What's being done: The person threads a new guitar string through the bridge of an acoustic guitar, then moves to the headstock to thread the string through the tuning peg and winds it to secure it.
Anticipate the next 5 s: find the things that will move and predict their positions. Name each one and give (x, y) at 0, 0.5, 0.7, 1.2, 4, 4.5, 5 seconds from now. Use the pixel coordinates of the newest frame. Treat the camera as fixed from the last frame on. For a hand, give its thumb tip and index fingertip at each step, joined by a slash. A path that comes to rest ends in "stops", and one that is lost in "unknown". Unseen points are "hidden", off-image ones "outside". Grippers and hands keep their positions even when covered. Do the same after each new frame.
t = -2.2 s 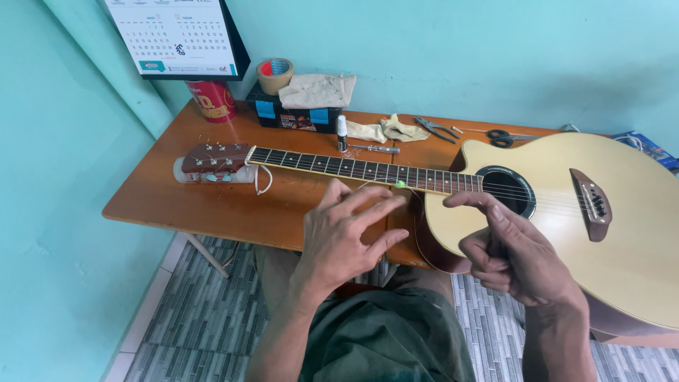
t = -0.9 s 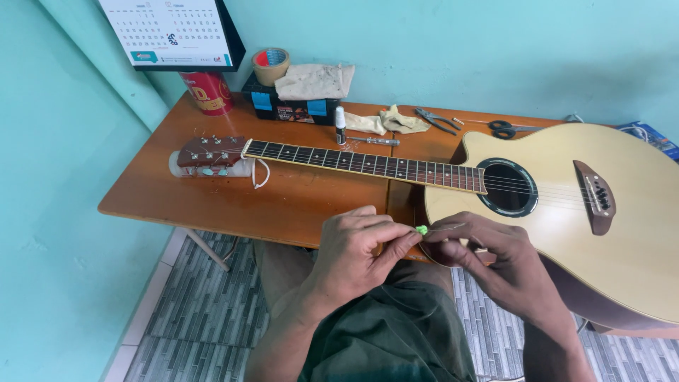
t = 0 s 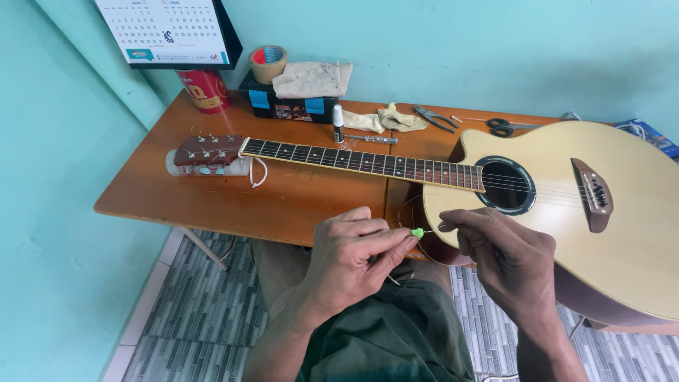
thin guitar string with green tag: (418, 232) (415, 236) (416, 235) (409, 234) hidden hidden (267, 202)
left hand: (417, 239)/(411, 238) (414, 242)/(412, 239) (413, 240)/(411, 236) (391, 230)/(394, 224) unknown
right hand: (469, 222)/(449, 217) (483, 242)/(480, 197) (500, 253)/(478, 262) (536, 219)/(472, 199) (491, 147)/(495, 143) (471, 142)/(486, 154) (421, 139)/(410, 127)

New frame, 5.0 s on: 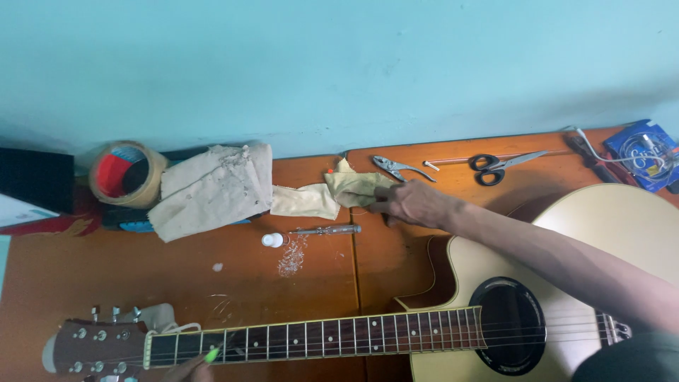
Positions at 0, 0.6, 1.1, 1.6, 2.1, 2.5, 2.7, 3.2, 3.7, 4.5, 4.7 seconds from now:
thin guitar string with green tag: (212, 353) (405, 330) (595, 344) (655, 325) (647, 321) (635, 315) (622, 305) (629, 310) (642, 321) (641, 317) (638, 316)
small black bridge pin: hidden hidden hidden (653, 314) (654, 316) (634, 308) (617, 299) (621, 304) (656, 311) (638, 308) (637, 309)
left hand: (210, 349)/(213, 349) (399, 338)/(398, 331) (600, 339)/(591, 335) (658, 321)/(647, 317) (648, 318)/(639, 313) (637, 313)/(633, 311) (624, 307)/(624, 306) (634, 303)/(635, 302) (643, 310)/(641, 307) stops
right hand: (388, 220)/(371, 205) (382, 188)/(379, 189) (543, 223)/(544, 208) outside outside (678, 329)/(664, 322) (672, 326)/(641, 317) (674, 331)/(651, 327) outside (671, 325)/(672, 319) (673, 327)/(672, 323)

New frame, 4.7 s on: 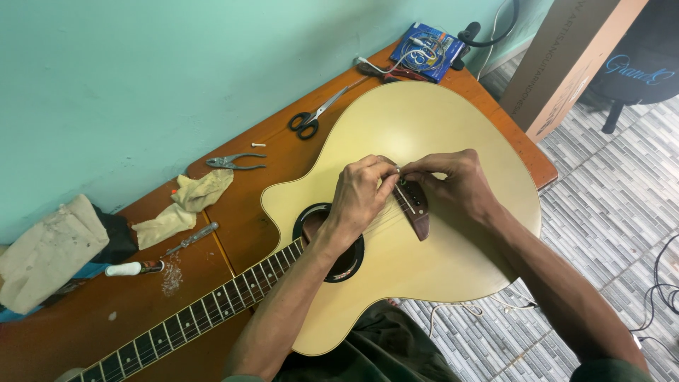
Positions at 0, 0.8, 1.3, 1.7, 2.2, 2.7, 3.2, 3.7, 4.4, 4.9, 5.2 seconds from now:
thin guitar string with green tag: (399, 180) (395, 183) (396, 184) (394, 183) (393, 183) (390, 182) (391, 182) (368, 195) (237, 217) outside outside
left hand: (398, 176)/(399, 174) (397, 178)/(398, 177) (398, 178)/(399, 178) (397, 180)/(397, 181) (395, 179)/(395, 179) (390, 180)/(390, 180) (390, 179)/(390, 181) (367, 196)/(366, 200) (240, 255)/(244, 210) (2, 375)/outside outside
right hand: (410, 175)/(401, 172) (412, 176)/(405, 175) (413, 177)/(404, 180) (414, 174)/(404, 183) (409, 178)/(400, 181) (404, 176)/(399, 184) (405, 178)/(400, 175) (402, 181)/(392, 177) (233, 228)/(254, 245) outside/(29, 346) outside

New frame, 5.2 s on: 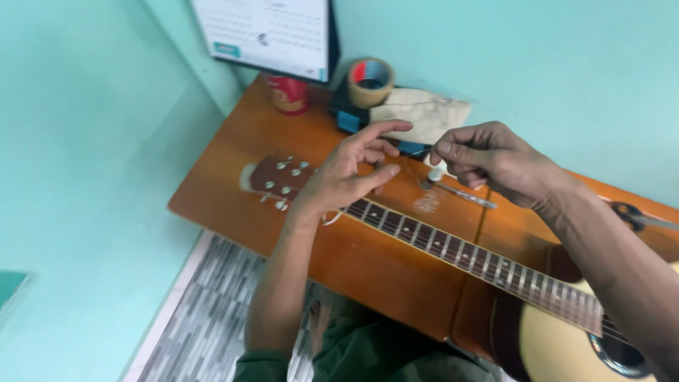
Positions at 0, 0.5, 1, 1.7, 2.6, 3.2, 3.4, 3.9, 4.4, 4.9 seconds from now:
thin guitar string with green tag: (420, 155) (281, 133) (243, 129) (250, 127) (284, 140) (290, 162) (293, 177) (289, 173) (286, 173) (292, 175)
left hand: (397, 170)/(410, 125) (243, 130)/(255, 133) (228, 132)/(244, 125) (231, 142)/(241, 142) (268, 150)/(274, 155) (280, 166)/(287, 167) (277, 179)/(289, 181) (278, 180)/(288, 176) (283, 173)/(281, 171) (283, 175)/(285, 171)
right hand: (437, 147)/(450, 172) (319, 124)/(324, 138) (248, 124)/(249, 131) (272, 100)/(260, 112) (296, 128)/(301, 134) (287, 149)/(297, 163) (300, 160)/(294, 154) (288, 174)/(282, 172) (285, 167)/(282, 167) (294, 155)/(290, 156)

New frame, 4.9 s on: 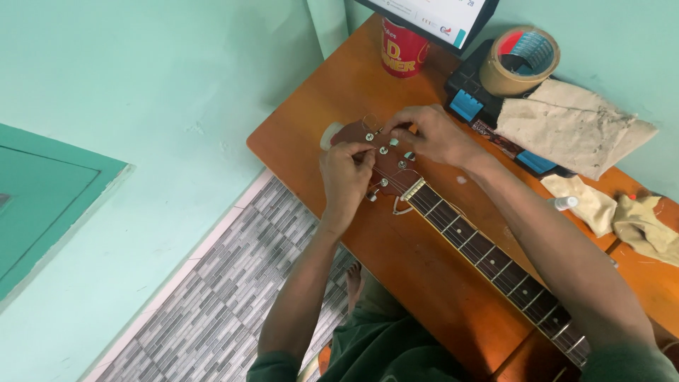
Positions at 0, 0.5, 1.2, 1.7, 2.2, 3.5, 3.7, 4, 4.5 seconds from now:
right hand: (390, 135)/(384, 135) (397, 134)/(388, 137) (404, 135)/(393, 141) (402, 140)/(390, 144) (402, 141)/(390, 145) (392, 148)/(382, 144) (391, 148)/(384, 144) (393, 146)/(385, 146) (398, 144)/(387, 144)

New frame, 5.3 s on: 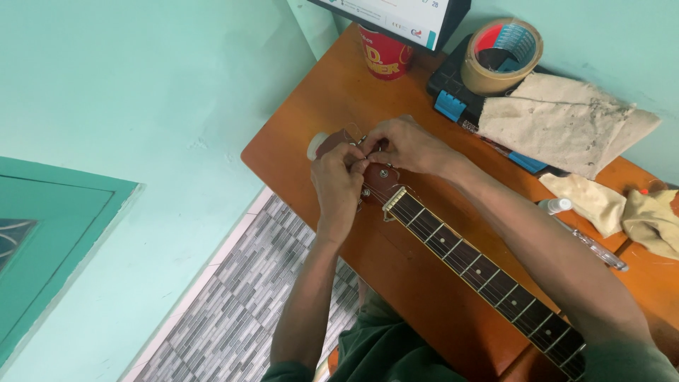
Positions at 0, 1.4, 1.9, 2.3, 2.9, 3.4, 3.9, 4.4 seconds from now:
thin guitar string with green tag: (367, 158) (373, 150) (399, 140) (411, 125) (389, 156) (480, 259) (531, 294) (393, 170)
left hand: (364, 160)/(365, 160) (373, 178)/(372, 160) (365, 175)/(366, 156) (385, 145)/(389, 130) (382, 131)/(391, 133) (397, 131)/(407, 134) (383, 133)/(386, 131) (386, 130)/(393, 136)
right hand: (369, 160)/(365, 156) (379, 141)/(383, 134) (449, 93)/(453, 95) (472, 76)/(473, 75) (550, 319)/(549, 302) outside outside (405, 191)/(399, 192)

